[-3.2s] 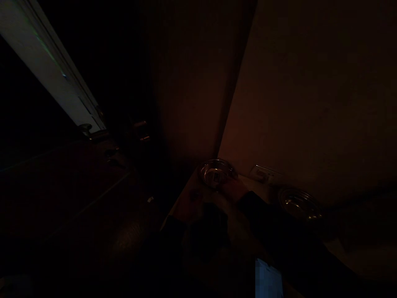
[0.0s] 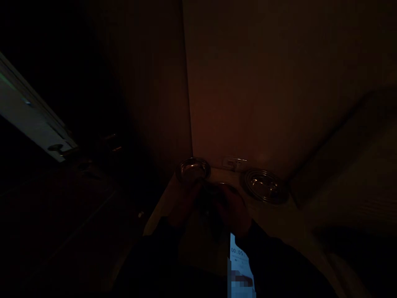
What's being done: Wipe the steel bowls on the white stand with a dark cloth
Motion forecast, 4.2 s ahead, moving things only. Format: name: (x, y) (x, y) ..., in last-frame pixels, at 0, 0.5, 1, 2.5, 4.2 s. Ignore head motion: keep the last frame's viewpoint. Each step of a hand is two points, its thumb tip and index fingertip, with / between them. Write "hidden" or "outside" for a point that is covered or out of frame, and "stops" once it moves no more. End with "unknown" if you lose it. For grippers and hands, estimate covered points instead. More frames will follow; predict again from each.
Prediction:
dark cloth: (212, 205) (226, 212) (218, 215) (223, 203) (225, 228)
left hand: (200, 183)/(201, 177) (224, 196)/(226, 190) (206, 202)/(208, 202) (206, 202)/(208, 200) (206, 200)/(207, 197)
right hand: (214, 200)/(210, 185) (232, 205)/(229, 189) (214, 214)/(209, 212) (216, 197)/(215, 192) (226, 225)/(220, 223)

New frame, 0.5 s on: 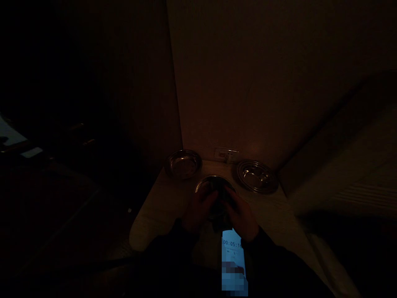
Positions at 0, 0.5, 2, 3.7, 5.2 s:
dark cloth: (218, 205) (210, 207) (215, 195) (216, 219) (198, 196)
left hand: (216, 191)/(218, 184) (198, 197)/(199, 196) (198, 197)/(199, 194) (197, 195)/(199, 191) (200, 200)/(201, 201)
right hand: (224, 199)/(222, 184) (206, 207)/(201, 206) (208, 191)/(207, 185) (218, 218)/(212, 217) (201, 192)/(193, 187)

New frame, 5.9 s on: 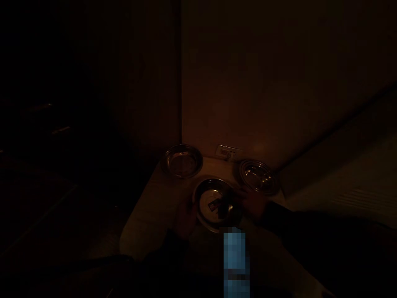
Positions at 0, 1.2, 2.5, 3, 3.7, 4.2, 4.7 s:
steel bowl with sticker: (216, 204) (217, 199) (210, 196) (214, 194) (217, 206) (219, 201) (211, 205)
dark cloth: (228, 206) (219, 208) (242, 201) (256, 207) (230, 190) (224, 184) (222, 188)
left hand: (199, 200)/(201, 193) (198, 198)/(199, 193) (199, 214)/(195, 197) (210, 213)/(215, 206) (216, 196)/(215, 197) (212, 190)/(213, 193) (209, 198)/(208, 188)
right hand: (232, 203)/(224, 199) (216, 210)/(211, 208) (246, 196)/(236, 187) (256, 209)/(254, 191) (232, 202)/(223, 188) (225, 197)/(215, 182) (215, 207)/(210, 186)

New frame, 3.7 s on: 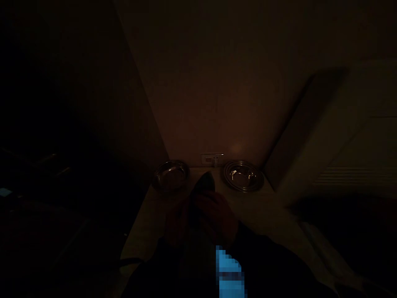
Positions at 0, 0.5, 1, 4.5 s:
left hand: (191, 198)/(196, 200) (187, 194)/(193, 197) (186, 201)/(187, 194) (191, 197)/(191, 192)
right hand: (206, 201)/(197, 190) (199, 198)/(190, 186) (191, 207)/(185, 190) (204, 208)/(194, 192)

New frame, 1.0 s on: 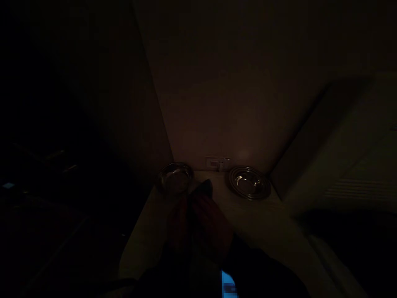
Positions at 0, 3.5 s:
steel bowl with sticker: (195, 214) (203, 208)
dark cloth: (202, 196) (211, 196)
right hand: (197, 214)/(191, 196) (211, 216)/(201, 199)

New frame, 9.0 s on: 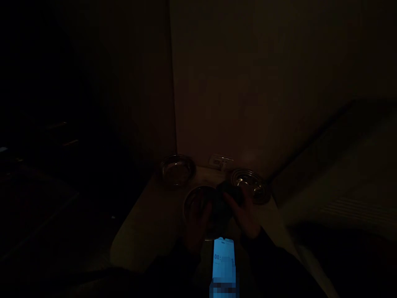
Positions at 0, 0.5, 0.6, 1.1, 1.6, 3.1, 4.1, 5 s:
dark cloth: (226, 201) (205, 210) (205, 210) (205, 208) (200, 198) hidden (193, 195) (208, 227)
left hand: (206, 199)/(207, 191) (179, 206)/(181, 205) (183, 210)/(185, 207) (184, 210)/(189, 209) (187, 212)/(191, 211) (189, 207)/(190, 204) (191, 211)/(190, 205) (190, 208)/(191, 202)
right hand: (225, 194)/(228, 185) (211, 208)/(202, 200) (206, 213)/(199, 204) (203, 206)/(198, 200) (200, 201)/(195, 189) unknown

